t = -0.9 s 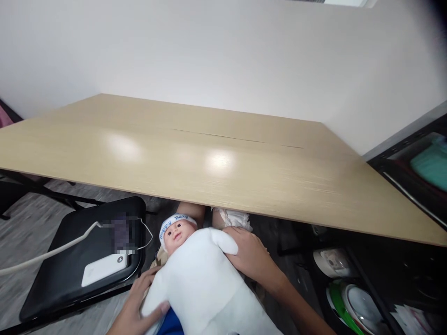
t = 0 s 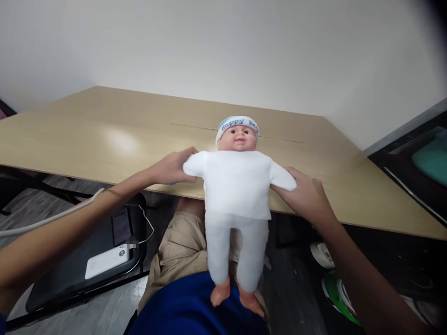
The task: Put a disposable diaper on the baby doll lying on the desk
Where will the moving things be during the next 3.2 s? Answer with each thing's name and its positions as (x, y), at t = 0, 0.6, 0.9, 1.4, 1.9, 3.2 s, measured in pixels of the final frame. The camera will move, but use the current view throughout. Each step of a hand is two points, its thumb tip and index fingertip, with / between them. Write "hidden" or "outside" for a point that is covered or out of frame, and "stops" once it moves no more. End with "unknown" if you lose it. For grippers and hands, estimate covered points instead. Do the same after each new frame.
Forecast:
baby doll in white outfit: (237, 205) (232, 186) (232, 180) (230, 152) (228, 139) (228, 126)
left hand: (197, 178)/(199, 162) (195, 171)/(188, 162) (195, 166)/(190, 159) (198, 145)/(193, 138) (200, 133)/(196, 126) (188, 115)/(186, 117)
right hand: (270, 180)/(273, 176) (261, 182)/(268, 178) (260, 178)/(268, 176) (251, 153)/(258, 150) (247, 138)/(253, 138) (269, 128)/(267, 129)

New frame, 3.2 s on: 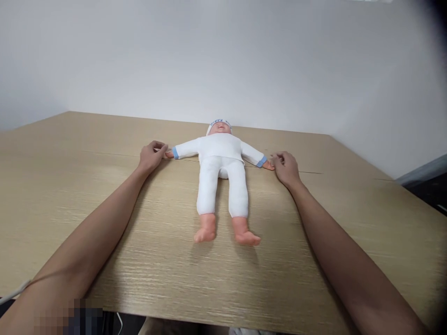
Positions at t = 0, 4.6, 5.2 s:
baby doll in white outfit: (221, 156) (217, 171) (217, 171)
right hand: (273, 157)/(270, 157) outside outside

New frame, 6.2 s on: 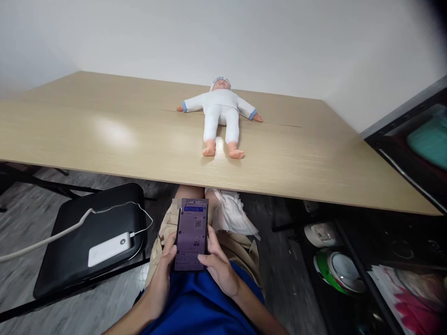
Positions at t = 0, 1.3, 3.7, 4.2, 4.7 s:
left hand: (176, 241)/(183, 224) (186, 243)/(186, 229) (174, 241)/(181, 227) (174, 241)/(183, 227) (180, 248)/(183, 229)
right hand: (200, 256)/(197, 219) (198, 253)/(196, 220) (190, 254)/(194, 220) (192, 247)/(195, 221) (196, 249)/(194, 221)

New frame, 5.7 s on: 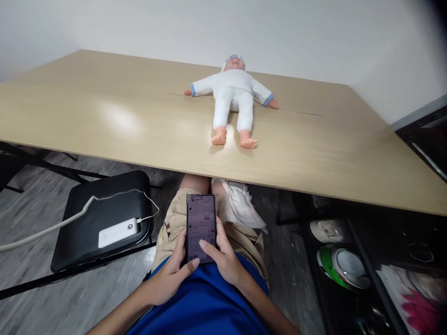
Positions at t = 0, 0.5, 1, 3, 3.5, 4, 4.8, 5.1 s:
left hand: (195, 256)/(185, 221) (193, 245)/(190, 219) (184, 239)/(188, 221) unknown
right hand: (202, 239)/(207, 209) (203, 245)/(207, 209) (204, 237)/(207, 209) (193, 251)/(207, 210) (211, 226)/(207, 207) (203, 239)/(202, 209) (201, 246)/(203, 208) (201, 249)/(204, 208)

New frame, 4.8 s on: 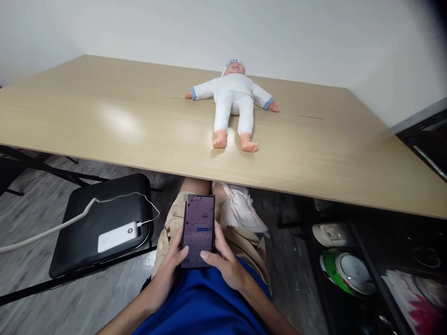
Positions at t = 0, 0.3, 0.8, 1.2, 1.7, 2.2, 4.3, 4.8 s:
black smartphone: (198, 231) (198, 231) (197, 232) (198, 232) (198, 231) (199, 230) (196, 230) (170, 217)
left hand: (187, 240)/(188, 217) (189, 241)/(186, 219) (181, 237)/(185, 220) (188, 235)/(187, 217) (185, 240)/(188, 220) (184, 238)/(186, 218) (204, 253)/(186, 214) (183, 237)/(165, 209)
right hand: (202, 252)/(204, 212) (202, 254)/(205, 213) (202, 256)/(204, 213) (200, 255)/(202, 216) (204, 243)/(204, 212) (205, 249)/(203, 214) (194, 192)/(198, 194) (221, 198)/(212, 199)

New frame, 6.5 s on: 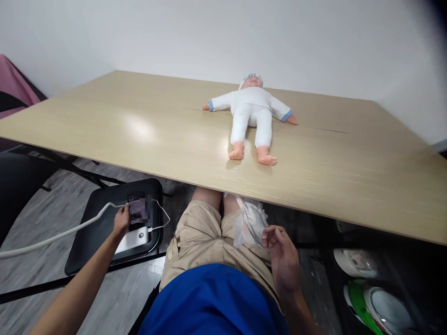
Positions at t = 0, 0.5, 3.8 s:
left hand: (130, 203)/(132, 207) (133, 208)/(131, 201) (250, 215)/(238, 218)
right hand: (276, 228)/(267, 233) (277, 230)/(270, 234) (261, 218)/(262, 220)

